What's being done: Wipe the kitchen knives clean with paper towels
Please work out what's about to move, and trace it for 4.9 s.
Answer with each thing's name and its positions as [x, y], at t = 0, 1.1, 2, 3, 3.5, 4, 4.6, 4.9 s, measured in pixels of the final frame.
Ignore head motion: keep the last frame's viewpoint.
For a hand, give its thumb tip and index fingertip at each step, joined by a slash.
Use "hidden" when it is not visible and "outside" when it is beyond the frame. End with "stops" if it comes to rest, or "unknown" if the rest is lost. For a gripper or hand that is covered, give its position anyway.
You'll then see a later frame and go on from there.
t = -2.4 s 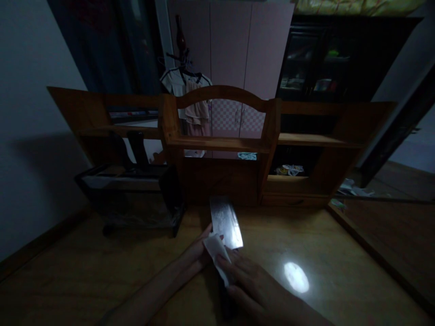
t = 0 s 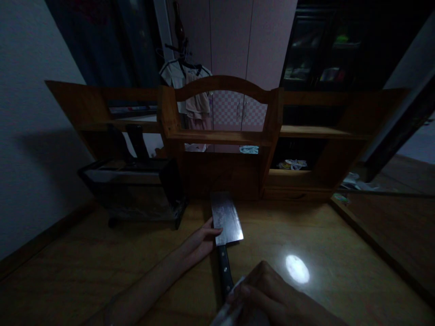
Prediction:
white paper towel: [228, 310] [223, 301] [220, 280] [237, 305] [227, 239] [221, 253] [237, 309] [218, 251]
right hand: [247, 289]/[236, 308] [241, 283]/[228, 306] [238, 285]/[218, 273] [247, 282]/[241, 316] [244, 261]/[233, 239] [237, 272]/[219, 270] [248, 281]/[240, 304] [235, 285]/[222, 255]

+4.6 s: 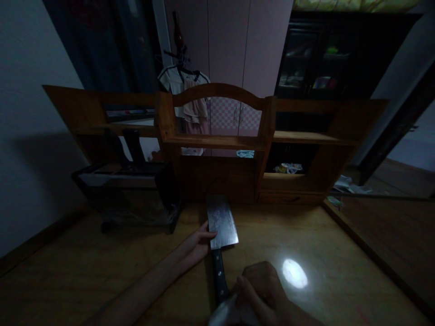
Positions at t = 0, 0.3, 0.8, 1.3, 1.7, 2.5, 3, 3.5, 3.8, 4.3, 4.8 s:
white paper towel: [230, 312] [212, 255] [205, 306] [218, 251] [203, 286] [228, 245] [204, 299] [238, 314] [224, 250] [203, 288] [232, 307]
right hand: [241, 284]/[233, 308] [228, 288]/[216, 258] outside [228, 281]/[219, 250] [223, 306]/[206, 308] [242, 266]/[232, 244] [222, 314]/[201, 315] [237, 284]/[232, 305] [236, 270]/[226, 247] [221, 313]/[199, 304] [236, 283]/[234, 320]

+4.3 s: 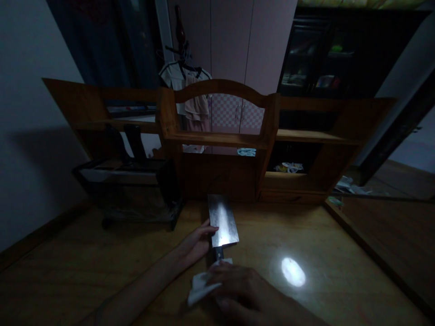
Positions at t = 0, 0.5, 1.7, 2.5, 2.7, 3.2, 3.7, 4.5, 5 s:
steel cleaver with black handle: [224, 233] [224, 233] [224, 233] [224, 232] [224, 232] [224, 232] [222, 232] [222, 233] [191, 238]
white paper towel: [205, 285] [233, 304] hidden [208, 283] [209, 301] [242, 307] [214, 267] [244, 314] [235, 298]
left hand: [219, 230]/[223, 216] [219, 230]/[223, 216] [218, 230]/[222, 215] [219, 230]/[222, 215] [218, 231]/[221, 215] [219, 230]/[220, 219] [214, 217]/[223, 222] [211, 217]/[218, 219] [207, 223]/[199, 228]
right hand: [223, 310]/[200, 301] [238, 281]/[235, 317] unknown

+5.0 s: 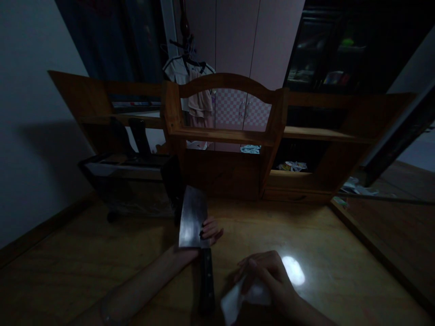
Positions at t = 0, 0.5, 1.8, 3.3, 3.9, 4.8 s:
steel cleaver with black handle: [195, 234] hidden [203, 238] [225, 226] [224, 223] [223, 228]
white paper towel: [240, 295] [236, 269] [226, 277] [249, 231] [233, 243] [247, 295]
right hand: [250, 260]/[240, 292] [247, 256]/[235, 262] [226, 318]/[212, 273] [255, 233]/[245, 229] [239, 265]/[227, 240] [254, 256]/[249, 271]

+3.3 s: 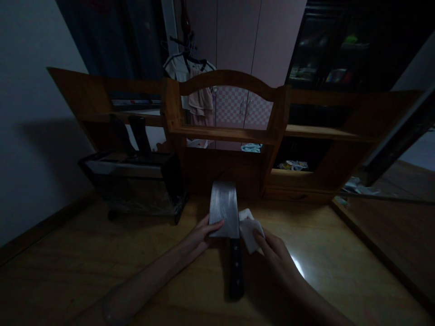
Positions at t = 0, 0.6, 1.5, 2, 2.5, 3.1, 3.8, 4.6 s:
white paper towel: [250, 230] [233, 242] [248, 294] [249, 234] [233, 247] [233, 274] [231, 249] [243, 273]
left hand: [224, 222]/[227, 215] [224, 222]/[225, 217] [221, 221]/[224, 216] [220, 219]/[223, 215] [219, 220]/[221, 214] [216, 218]/[217, 211] stops
right hand: [256, 233]/[246, 228] [239, 264]/[227, 239] [255, 256]/[249, 270] [255, 240]/[247, 219] [240, 269]/[230, 242] [247, 286]/[237, 303] [242, 268]/[227, 253] [256, 255]/[240, 264]

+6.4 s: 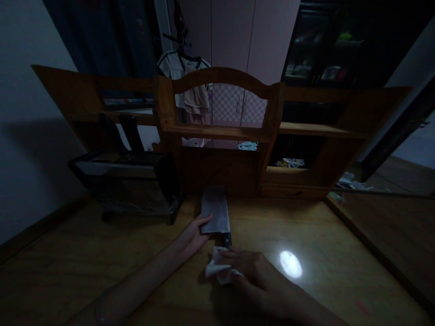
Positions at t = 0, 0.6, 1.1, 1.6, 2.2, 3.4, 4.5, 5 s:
white paper towel: [222, 266] [244, 224] [220, 265] [242, 248] [219, 261] [218, 266] [218, 250] [229, 287]
right hand: [235, 276]/[214, 288] [256, 236]/[243, 223] [236, 270]/[216, 279] [255, 243]/[241, 245] [234, 273]/[213, 271] [234, 277]/[214, 281] [235, 268]/[218, 254] [245, 266]/[231, 281]

